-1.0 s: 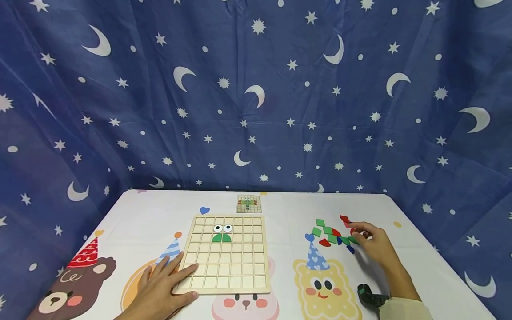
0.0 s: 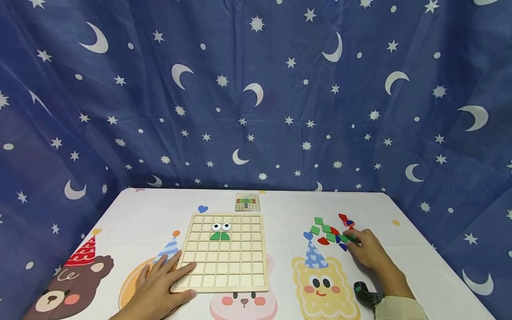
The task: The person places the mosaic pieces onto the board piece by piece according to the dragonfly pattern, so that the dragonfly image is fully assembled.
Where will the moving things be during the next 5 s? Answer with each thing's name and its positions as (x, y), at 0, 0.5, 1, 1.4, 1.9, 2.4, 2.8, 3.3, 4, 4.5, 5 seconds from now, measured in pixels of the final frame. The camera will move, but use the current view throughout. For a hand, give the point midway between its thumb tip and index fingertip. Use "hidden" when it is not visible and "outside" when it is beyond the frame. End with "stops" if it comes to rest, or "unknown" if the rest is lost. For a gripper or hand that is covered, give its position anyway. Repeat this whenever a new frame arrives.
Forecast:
green quarter-circle tile: (344, 238) (347, 235) (347, 217) (326, 212) (281, 213) (239, 223) (221, 232) (215, 240) (213, 245) stops
right hand: (345, 240) (348, 237) (347, 219) (326, 216) (281, 218) (239, 225) (220, 233) (214, 241) (212, 246) (215, 244) (228, 223)

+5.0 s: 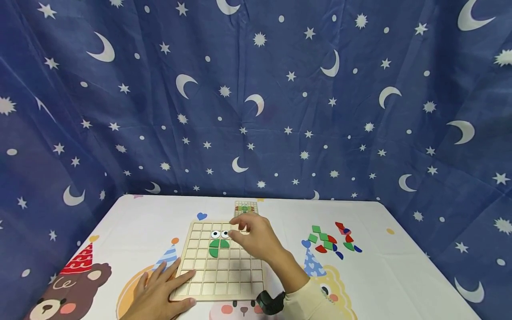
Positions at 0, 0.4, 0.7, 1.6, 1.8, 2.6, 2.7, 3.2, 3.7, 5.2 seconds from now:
right hand: (229, 229) (259, 225) (282, 229) (348, 211) (356, 212) (353, 240) (352, 242) (351, 244) (348, 247) (347, 247)

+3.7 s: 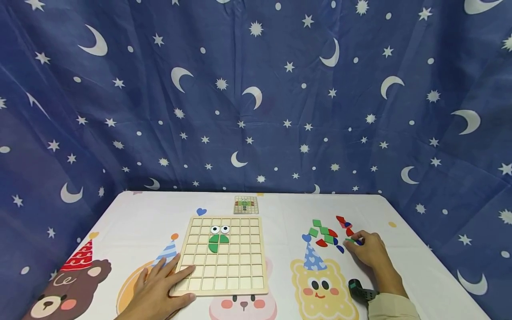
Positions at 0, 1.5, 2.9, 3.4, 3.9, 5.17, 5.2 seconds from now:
green quarter-circle tile: (351, 241) (352, 240) (305, 213) (265, 220) (235, 234) (224, 249) (224, 248)
right hand: (349, 242) (348, 241) (301, 216) (260, 222) (229, 234) (224, 247) (224, 247)

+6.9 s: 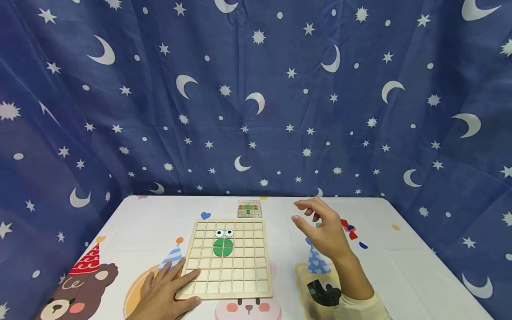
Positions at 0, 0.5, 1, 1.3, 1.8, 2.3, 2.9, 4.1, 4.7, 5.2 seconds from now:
green square tile: (317, 236) (317, 236) (317, 236) (317, 236) (316, 236) (317, 222) (293, 211) (217, 227) (209, 235) (206, 239)
right hand: (294, 212) (316, 207) (318, 220) (317, 229) (317, 236) (316, 222) (293, 214) (216, 227) (209, 236) (206, 238)

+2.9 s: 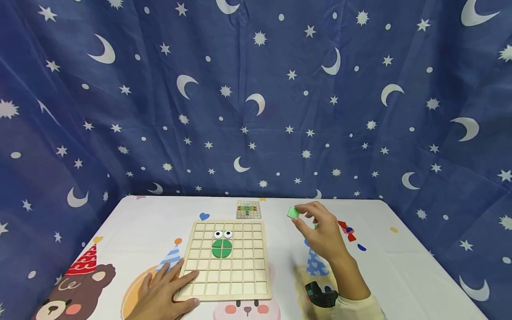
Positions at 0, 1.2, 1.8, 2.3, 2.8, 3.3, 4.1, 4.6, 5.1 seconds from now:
green square tile: (294, 212) (217, 227) (208, 236) (205, 240) (205, 243) stops
right hand: (293, 215) (215, 228) (208, 237) (205, 239) (205, 242) (208, 235) (263, 209) (308, 202) (324, 198)

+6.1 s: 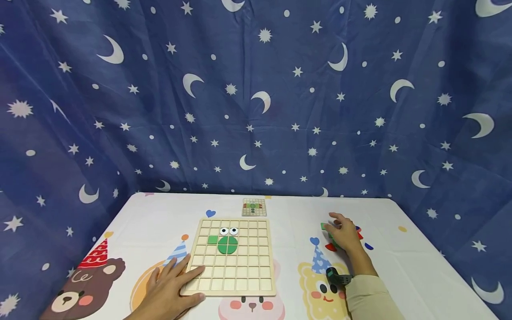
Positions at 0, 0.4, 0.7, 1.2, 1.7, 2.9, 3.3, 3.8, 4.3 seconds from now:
green square tile: (324, 227) (325, 227) (323, 228) (330, 210) (332, 198) (253, 210) (227, 223) (214, 234) (210, 247)
right hand: (327, 219) (325, 226) (325, 228) (332, 212) (334, 200) (254, 213) (228, 225) (215, 235) (212, 246)

